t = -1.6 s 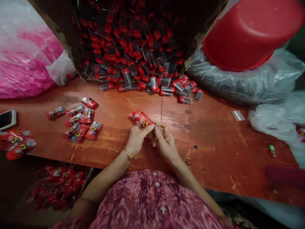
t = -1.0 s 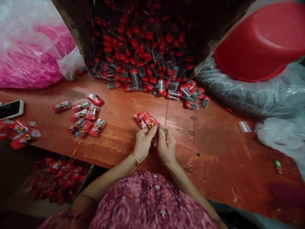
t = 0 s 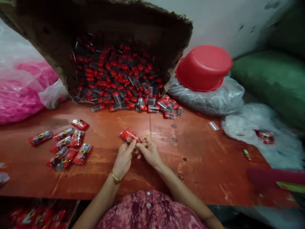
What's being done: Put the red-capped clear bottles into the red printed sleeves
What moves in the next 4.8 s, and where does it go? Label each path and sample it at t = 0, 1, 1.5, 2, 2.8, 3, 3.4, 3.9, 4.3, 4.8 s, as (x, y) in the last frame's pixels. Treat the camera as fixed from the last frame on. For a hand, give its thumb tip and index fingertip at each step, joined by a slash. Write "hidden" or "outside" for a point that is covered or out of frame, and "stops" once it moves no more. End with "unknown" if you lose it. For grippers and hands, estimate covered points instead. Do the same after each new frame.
red printed sleeve: (130, 136) (90, 136) stops
red printed sleeve: hidden (130, 137) (131, 136) (137, 141) (138, 140) (139, 141) (140, 144) (142, 141) (141, 138) (139, 138)
red-capped clear bottle: hidden (156, 131) (160, 135) (160, 135) (160, 141) (157, 153) (154, 155) (152, 151) (149, 146) (144, 143)
left hand: (139, 141)/(139, 145) (132, 138)/(131, 135) (134, 139)/(134, 136) (141, 142)/(140, 143) (138, 139)/(136, 141) (140, 139)/(138, 142) (142, 143)/(141, 144) (148, 148)/(145, 144) (148, 144)/(147, 143) (147, 144)/(145, 142)
right hand: (136, 145)/(138, 144) (157, 135)/(156, 128) (136, 139)/(133, 140) (142, 142)/(143, 151) (159, 145)/(159, 137) (157, 157)/(155, 147) (154, 159)/(151, 149) (150, 155)/(150, 143) (149, 149)/(149, 138) (150, 151)/(150, 148)

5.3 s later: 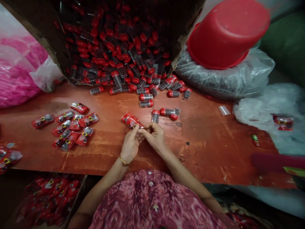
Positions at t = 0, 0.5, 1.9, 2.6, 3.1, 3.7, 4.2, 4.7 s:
red printed sleeve: (133, 121) (56, 143) stops
red printed sleeve: hidden (131, 120) (140, 122) (138, 124) (139, 127) (138, 121) (136, 121) (130, 121)
red-capped clear bottle: (155, 116) (156, 120) (158, 121) (161, 132) (153, 137) (147, 128) (141, 126) (135, 124)
left hand: (140, 124)/(142, 128) (123, 116)/(120, 114) (143, 126)/(142, 127) (138, 122)/(138, 126) (144, 127)/(142, 127) (147, 124)/(143, 122) (148, 126)/(148, 124) (141, 124)/(145, 127)
right hand: (141, 128)/(144, 130) (157, 125)/(155, 117) (146, 126)/(144, 132) (168, 132)/(160, 130) (159, 133)/(152, 136) (155, 127)/(149, 126) (149, 127)/(148, 130) (144, 127)/(145, 128)

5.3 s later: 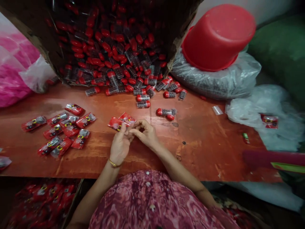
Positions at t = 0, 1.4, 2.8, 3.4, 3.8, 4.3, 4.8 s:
red printed sleeve: (117, 124) (75, 133) stops
red printed sleeve: (128, 119) (135, 124) (136, 127) (134, 124) (133, 121) (128, 121) (128, 123)
red-capped clear bottle: (164, 112) (164, 112) (150, 134) (146, 133) (141, 129) (135, 127) (132, 126)
left hand: (122, 121)/(130, 124) (136, 125)/(138, 127) (134, 123)/(135, 126) (140, 126)/(136, 124) (140, 124)/(139, 124) (139, 123)/(139, 123) (139, 127)/(142, 128)
right hand: (131, 128)/(135, 126) (140, 124)/(140, 132) (148, 135)/(151, 134) (146, 134)/(147, 133) (146, 128)/(144, 131) (142, 132)/(141, 131) (137, 132)/(145, 135)

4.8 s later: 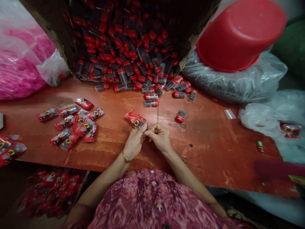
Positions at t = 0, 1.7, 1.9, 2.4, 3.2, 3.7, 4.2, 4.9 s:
red printed sleeve: hidden (134, 118) (135, 118) (141, 114) (141, 120) (147, 124) (148, 123) (143, 118)
red-capped clear bottle: (181, 116) (168, 120) (167, 121) (168, 121) (167, 122) (165, 139) (157, 137) (151, 127)
right hand: (144, 130)/(152, 134) (162, 121)/(166, 115) (161, 121)/(163, 117) (145, 118)/(143, 124) (171, 122)/(165, 116) (167, 143)/(168, 147) (161, 140)/(161, 144) (154, 130)/(151, 132)

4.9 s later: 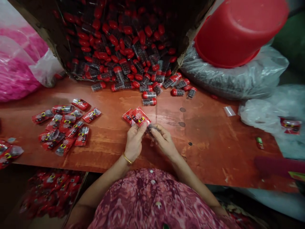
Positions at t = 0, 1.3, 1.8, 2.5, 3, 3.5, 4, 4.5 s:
red printed sleeve: (141, 118) (97, 113) (107, 109) stops
red printed sleeve: hidden (132, 119) (133, 118) (139, 121) (140, 120) (137, 117) (144, 124) (144, 118)
red-capped clear bottle: (149, 102) (147, 107) (156, 117) (158, 119) (158, 117) (161, 117) (156, 137) (152, 130)
left hand: (149, 123)/(147, 124) (67, 121)/(84, 117) (134, 120)/(134, 117) (141, 124)/(142, 124) (140, 120)/(138, 121) (137, 114)/(136, 117) (146, 124)/(144, 124) (151, 124)/(145, 120)
right hand: (152, 130)/(150, 132) (150, 109)/(145, 106) (154, 128)/(150, 125) (145, 123)/(144, 131) (156, 115)/(161, 120) (161, 121)/(159, 118) (156, 135)/(153, 138) (154, 128)/(151, 128)

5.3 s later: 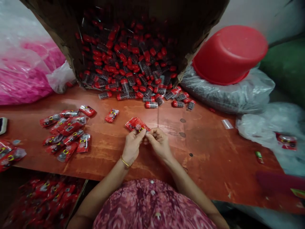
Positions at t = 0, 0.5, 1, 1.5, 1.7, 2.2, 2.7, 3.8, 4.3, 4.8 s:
red printed sleeve: (138, 125) (91, 126) stops
red printed sleeve: hidden (134, 126) (135, 126) (141, 129) (142, 129) (138, 125) (144, 131) (142, 124) (144, 124) (114, 119)
red-capped clear bottle: (152, 105) (150, 113) (155, 126) (157, 126) (157, 126) (157, 125) (159, 142) (151, 132) (151, 131) (116, 120)
left hand: (146, 129)/(145, 130) (123, 120)/(123, 118) (134, 125)/(134, 122) (141, 129)/(142, 129) (141, 131)/(142, 130) (137, 124)/(137, 127) (145, 130)/(143, 130) (149, 127)/(147, 128) (152, 129)/(150, 130) (119, 121)/(125, 124)
right hand: (146, 133)/(148, 135) (149, 114)/(150, 110) (151, 131)/(151, 128) (147, 129)/(148, 138) (146, 131)/(144, 138) (158, 126)/(160, 126) (158, 143)/(159, 142) (154, 135)/(151, 134) (151, 135)/(151, 134) (158, 116)/(159, 115)

